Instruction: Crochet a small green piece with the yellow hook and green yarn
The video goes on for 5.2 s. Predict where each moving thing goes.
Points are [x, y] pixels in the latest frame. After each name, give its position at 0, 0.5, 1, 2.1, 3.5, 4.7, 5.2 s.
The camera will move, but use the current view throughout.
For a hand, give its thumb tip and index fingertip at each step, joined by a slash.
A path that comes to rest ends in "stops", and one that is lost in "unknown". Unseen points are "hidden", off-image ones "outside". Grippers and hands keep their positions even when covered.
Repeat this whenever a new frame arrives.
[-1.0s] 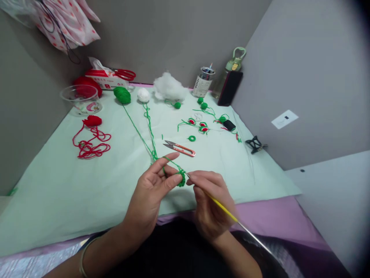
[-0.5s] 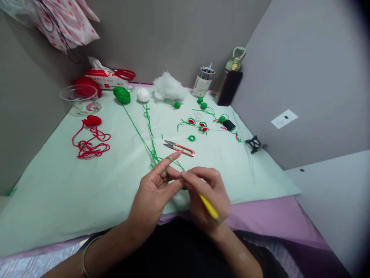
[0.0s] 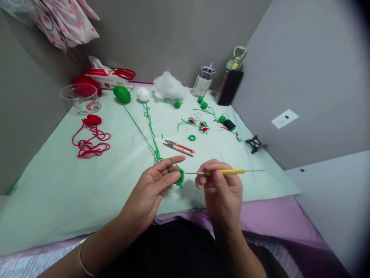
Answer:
yellow crochet hook: [224, 172] [224, 176] [230, 180] [230, 184] [223, 194] [218, 203] [220, 174]
small green crochet piece: [180, 178] [180, 179] [179, 178] [180, 182] [181, 182] [184, 181] [187, 184]
left hand: [183, 170]/[184, 156] [184, 171]/[182, 157] [184, 170]/[182, 158] [183, 174]/[182, 158] [185, 173]/[173, 146] [187, 174]/[171, 148] [181, 167]/[171, 144]
right hand: [211, 171]/[203, 171] [207, 171]/[199, 169] [210, 175]/[202, 174] [209, 177]/[199, 177] [199, 183]/[192, 177] [194, 185]/[188, 178] [212, 173]/[204, 173]

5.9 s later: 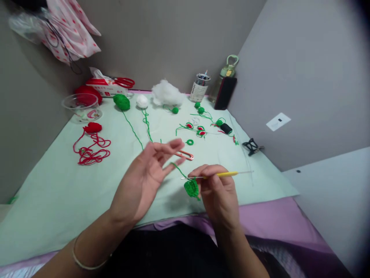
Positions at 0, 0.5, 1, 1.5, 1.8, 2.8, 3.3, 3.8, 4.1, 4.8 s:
yellow crochet hook: [221, 175] [225, 178] [218, 190] [220, 172] [222, 201] [203, 211] [220, 175] [215, 201] [223, 175] [216, 174]
small green crochet piece: [191, 188] [185, 175] [184, 176] [183, 176] [180, 176] [181, 179] [182, 180] [183, 187] [179, 180] [185, 179]
left hand: [153, 142]/[175, 161] [188, 172]/[185, 149] [187, 171]/[185, 156] [184, 171]/[183, 155] [181, 172]/[177, 151] [185, 172]/[183, 156] [184, 174]/[184, 159] [187, 175]/[189, 162] [182, 173]/[184, 165] [192, 184]/[185, 156]
right hand: [212, 173]/[202, 175] [206, 174]/[199, 171] [193, 176]/[186, 171] [209, 169]/[197, 169] [195, 187]/[184, 180] [185, 185]/[180, 175] [206, 172]/[198, 172] [187, 183]/[181, 176] [210, 171]/[202, 171] [198, 171]/[191, 170]

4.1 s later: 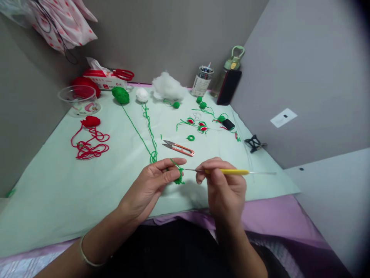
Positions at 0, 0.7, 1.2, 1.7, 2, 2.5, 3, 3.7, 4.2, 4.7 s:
yellow crochet hook: [227, 171] [219, 171] [217, 169] [216, 168] [216, 169] [227, 176] [220, 168] [227, 175] [220, 203] [215, 204]
small green crochet piece: [179, 176] [185, 175] [183, 172] [185, 172] [184, 171] [176, 174] [184, 173] [181, 173] [178, 168] [180, 171]
left hand: [183, 169]/[184, 161] [193, 181]/[186, 152] [185, 172]/[185, 156] [185, 171]/[184, 158] [183, 169]/[182, 151] [182, 168]/[185, 154] [186, 171]/[186, 155] [182, 171]/[183, 157] [179, 168]/[179, 157] [182, 166]/[185, 151]
right hand: [213, 167]/[204, 167] [199, 167]/[192, 166] [200, 166]/[194, 165] [203, 165]/[196, 164] [201, 167]/[194, 166] [206, 170]/[197, 167] [207, 164]/[198, 164] [208, 170]/[196, 171] [192, 185]/[182, 179] [186, 179]/[183, 174]

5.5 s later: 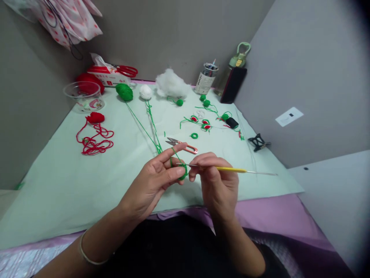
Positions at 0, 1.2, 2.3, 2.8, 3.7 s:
yellow crochet hook: [228, 169] [221, 159] [221, 161] [223, 168] [220, 162]
small green crochet piece: [183, 171] [179, 173] [179, 172] [185, 168] [180, 165]
left hand: [187, 167]/[188, 145] [185, 171]/[194, 154] [183, 169]/[192, 153] [191, 168]/[187, 147] [181, 159]/[180, 142]
right hand: [210, 166]/[200, 165] [214, 156]/[205, 160] [215, 157]/[206, 161] [203, 161]/[196, 160] [207, 158]/[200, 158]

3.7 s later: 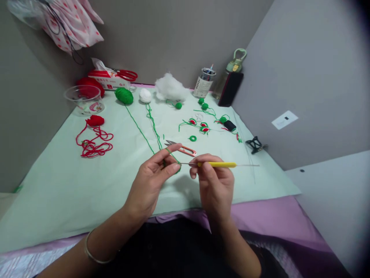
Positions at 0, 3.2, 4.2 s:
yellow crochet hook: [217, 164] [161, 139] [159, 132]
small green crochet piece: [178, 168] [144, 133] [142, 128]
left hand: [180, 162]/[179, 145] [151, 126]/[148, 127] [147, 117]/[146, 126]
right hand: [205, 161]/[198, 161] [186, 170]/[189, 176] [159, 171]/[174, 177]

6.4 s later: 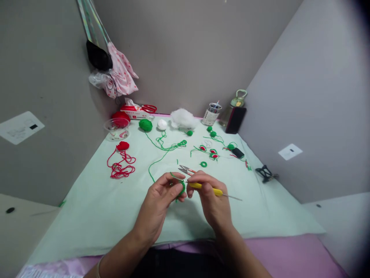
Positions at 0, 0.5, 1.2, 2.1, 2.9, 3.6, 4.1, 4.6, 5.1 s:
yellow crochet hook: [206, 188] [199, 182] [201, 203] [208, 195] [204, 184] [205, 185] [213, 183] [213, 182] [209, 185]
small green crochet piece: [181, 188] [172, 189] [173, 194] [171, 195] [176, 194] [178, 196] [173, 194] [175, 194] [175, 190]
left hand: [185, 182]/[185, 178] [175, 181]/[170, 166] [175, 183]/[178, 171] [176, 183]/[178, 172] [180, 188]/[177, 171] [183, 188]/[178, 172] [177, 186]/[174, 173] [180, 188]/[177, 173] [179, 186]/[178, 171]
right hand: [200, 183]/[186, 182] [183, 181]/[176, 176] [182, 191]/[173, 183] [188, 188]/[180, 182] [187, 183]/[179, 181] [189, 184]/[182, 182] [198, 184]/[189, 184] [200, 183]/[193, 184] [193, 184]/[186, 183]

